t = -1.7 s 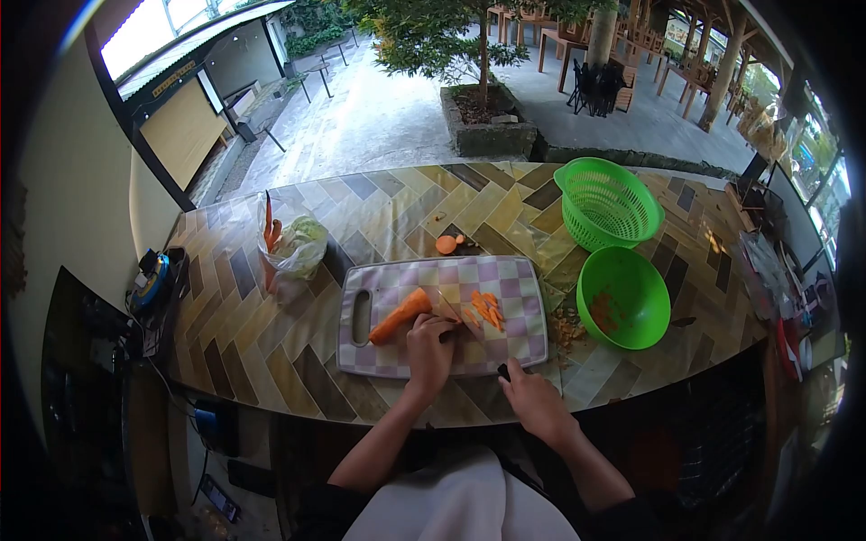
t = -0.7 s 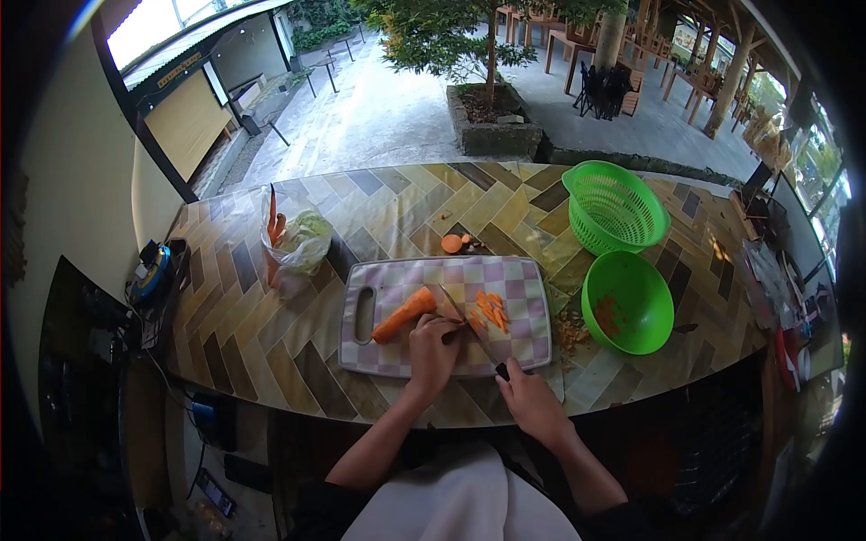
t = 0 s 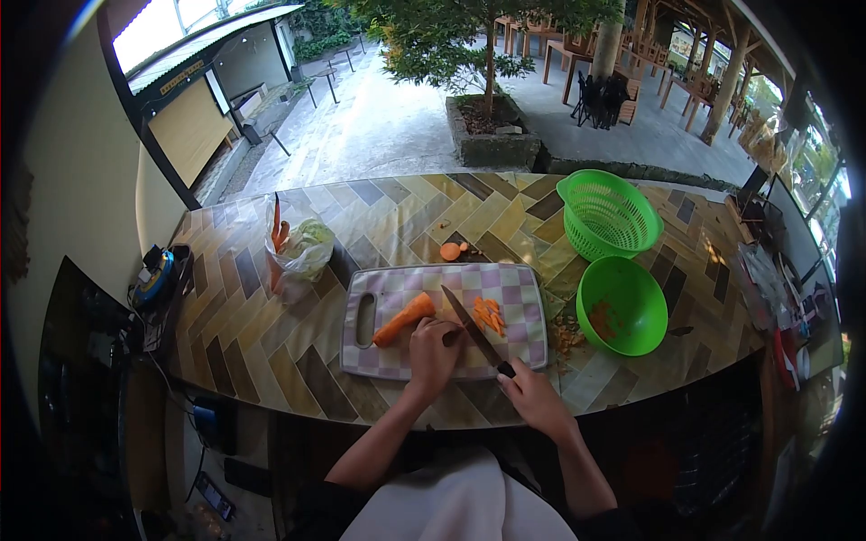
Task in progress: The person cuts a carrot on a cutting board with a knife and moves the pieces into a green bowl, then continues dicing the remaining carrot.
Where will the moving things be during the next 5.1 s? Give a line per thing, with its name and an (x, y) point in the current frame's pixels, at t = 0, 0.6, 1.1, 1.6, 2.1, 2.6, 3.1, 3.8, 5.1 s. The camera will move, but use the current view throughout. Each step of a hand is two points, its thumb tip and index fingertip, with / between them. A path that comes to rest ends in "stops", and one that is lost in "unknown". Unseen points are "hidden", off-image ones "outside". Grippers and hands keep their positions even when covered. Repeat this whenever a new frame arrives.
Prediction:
kitchen knife: (482, 339) (520, 320) (521, 333) (516, 333) (490, 356) (495, 343) (483, 352) (504, 367) (508, 378)
bunch of carrot sticks: (460, 331) (461, 326) (480, 319) (479, 333) (440, 325) (459, 335) (456, 335) (458, 326) (456, 328)
left hand: (461, 334)/(459, 327) (460, 327)/(464, 313) (476, 339)/(484, 333) (477, 345)/(482, 334) (442, 335)/(450, 322) (463, 341)/(461, 333) (448, 345)/(453, 330) (454, 335)/(461, 324) (449, 332)/(457, 324)
right hand: (500, 376)/(512, 376) (530, 365)/(540, 363) (530, 379)/(539, 380) (528, 381)/(538, 382) (504, 397)/(507, 392) (508, 380)/(516, 380) (501, 389)/(512, 384) (525, 405)/(536, 403) (529, 415)/(543, 413)

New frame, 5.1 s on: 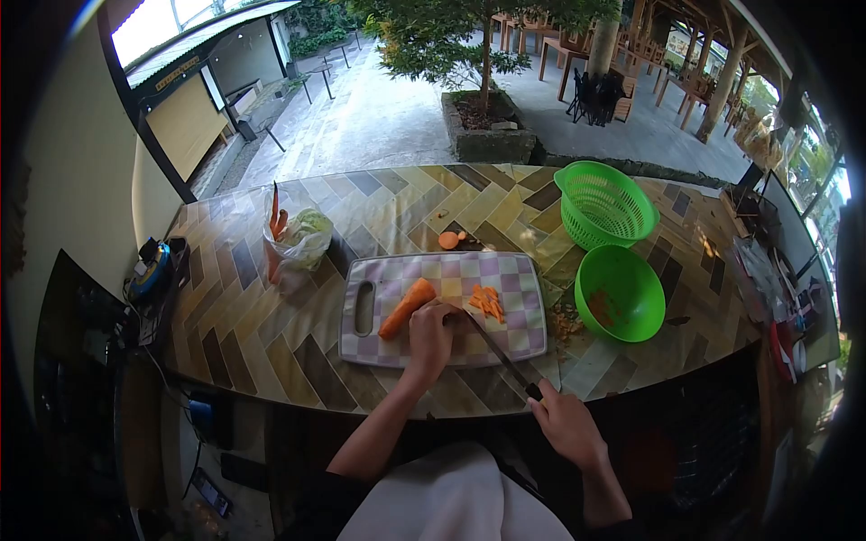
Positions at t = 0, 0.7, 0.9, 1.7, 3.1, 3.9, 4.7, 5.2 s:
kitchen knife: (509, 364) (505, 365) (510, 366) (504, 363) (494, 359) (495, 366) (521, 375) (546, 367)
bunch of carrot sticks: (456, 315) (460, 316) (459, 316) (456, 316) (446, 319) (452, 320) (462, 317) (476, 303)
left hand: (449, 319)/(457, 311) (448, 328)/(459, 312) (448, 328)/(459, 314) (446, 328)/(455, 313) (444, 324)/(446, 316) (444, 326)/(445, 317) (466, 323)/(459, 309) (468, 304)/(480, 292)
right hand: (531, 401)/(544, 399) (523, 402)/(538, 397) (533, 401)/(546, 398) (526, 399)/(539, 396) (517, 394)/(530, 391) (518, 408)/(531, 397) (549, 416)/(563, 400) (570, 409)/(584, 402)

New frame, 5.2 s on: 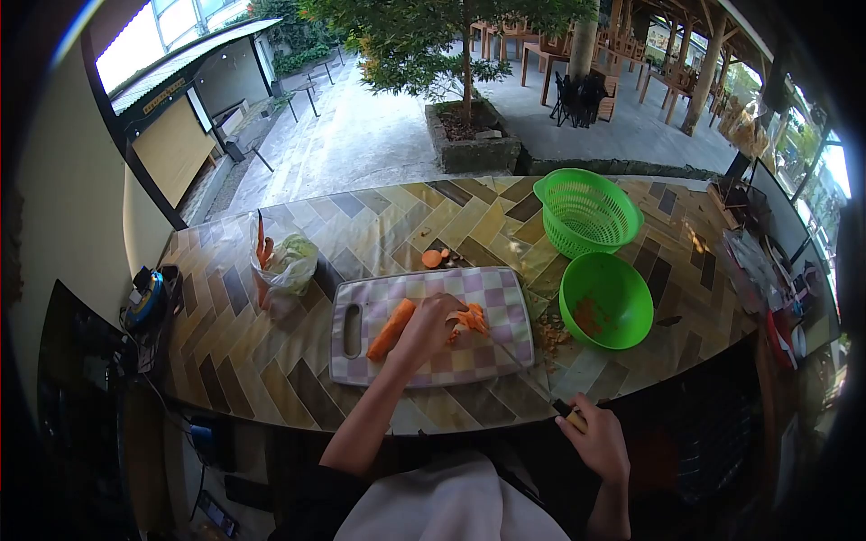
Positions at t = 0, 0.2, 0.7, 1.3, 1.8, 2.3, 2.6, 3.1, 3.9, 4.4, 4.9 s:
kitchen knife: (532, 380) (537, 379) (527, 382) (534, 371) (495, 381) (477, 388) stops
bunch of carrot sticks: (460, 321) (462, 319) (466, 319) (468, 317) (427, 348) stops
left hand: (452, 322)/(464, 310) (454, 325)/(471, 313) (463, 329)/(470, 319) (463, 326)/(467, 318) (420, 361)/(419, 350) (414, 363)/(412, 351) (417, 365)/(415, 349) (426, 362)/(419, 347) (412, 364)/(414, 355) (413, 360)/(417, 350) (414, 362)/(418, 345)
right hand: (558, 421)/(573, 412) (561, 416)/(575, 409) (546, 415)/(559, 408) (554, 414)/(566, 407) (520, 421)/(532, 414) (502, 428)/(514, 420) stops

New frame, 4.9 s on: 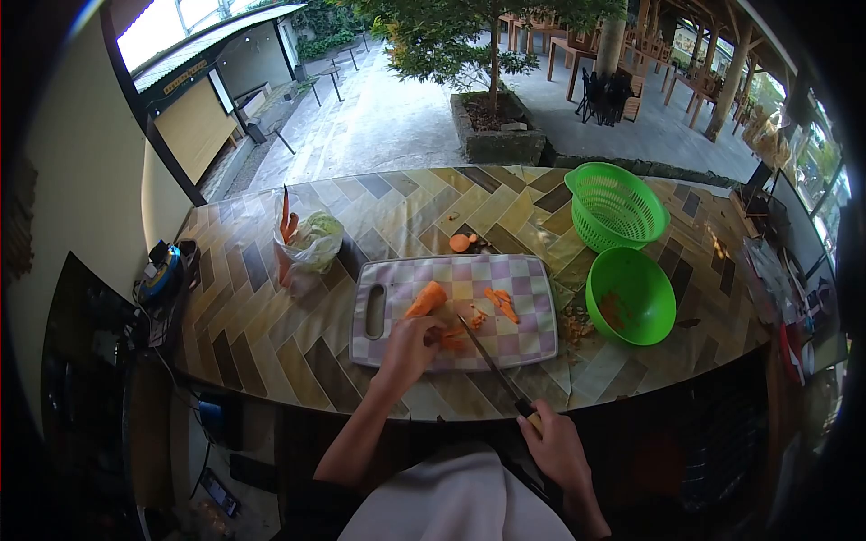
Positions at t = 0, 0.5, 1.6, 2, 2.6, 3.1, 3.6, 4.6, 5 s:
kitchen knife: (501, 376) (503, 376) (498, 374) (492, 374) (488, 373) (485, 369) (486, 367) (486, 369) (481, 373)

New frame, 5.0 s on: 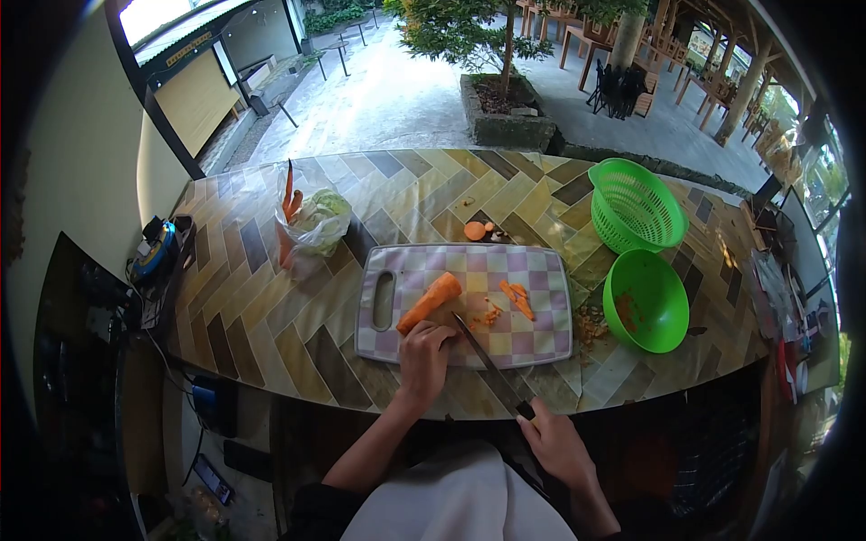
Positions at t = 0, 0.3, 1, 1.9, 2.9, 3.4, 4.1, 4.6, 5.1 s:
kitchen knife: (495, 372) (491, 373) (496, 370) (492, 377) (491, 379) (487, 380) (521, 372) (544, 390) (545, 393)
bunch of carrot sticks: (455, 335) (455, 336) (457, 338) (451, 340) (448, 338) (446, 341) (467, 330) (485, 318) (486, 324)
left hand: (454, 339)/(454, 333) (448, 342)/(455, 334) (451, 345)/(456, 334) (447, 344)/(448, 335) (442, 346)/(446, 337) (440, 346)/(447, 336) (469, 331)/(466, 325) (495, 334)/(482, 313) (500, 337)/(497, 322)
right hand: (520, 419)/(532, 416) (517, 421)/(529, 415) (520, 415)/(534, 414) (516, 423)/(530, 420) (514, 424)/(530, 422) (511, 425)/(526, 419) (541, 417)/(556, 416) (559, 423)/(574, 410) (566, 428)/(580, 414)

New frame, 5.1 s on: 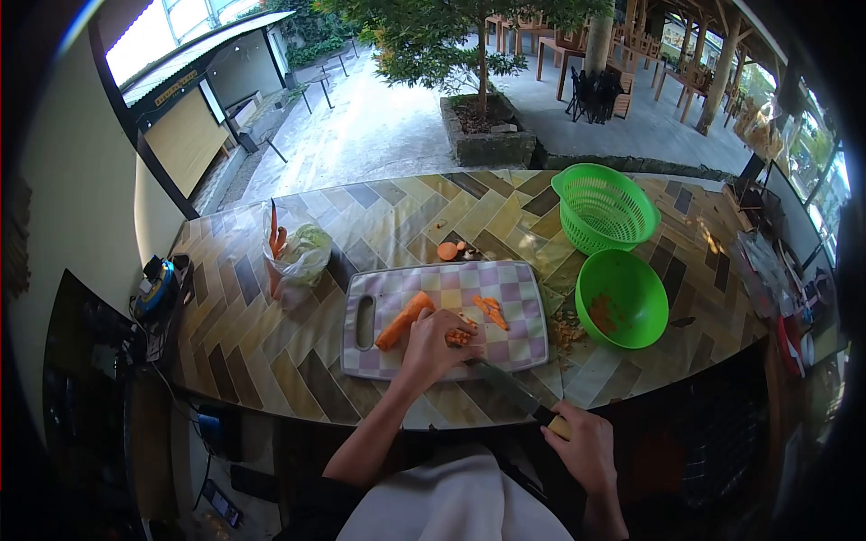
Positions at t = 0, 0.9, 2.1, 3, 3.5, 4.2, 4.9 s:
kitchen knife: (520, 398) (551, 347) (492, 387) (482, 386) stops
bunch of carrot sticks: (459, 337) (497, 320) (428, 347) (424, 355) (428, 353) stops
left hand: (473, 347)/(469, 334) (493, 326)/(502, 321) (427, 355)/(427, 348) (424, 366)/(422, 346) (426, 365)/(427, 348) (427, 357)/(433, 344) (422, 365)/(428, 346)
right hand: (544, 430)/(557, 416) (566, 394)/(572, 404) (519, 422)/(528, 422) (508, 425)/(519, 423) stops

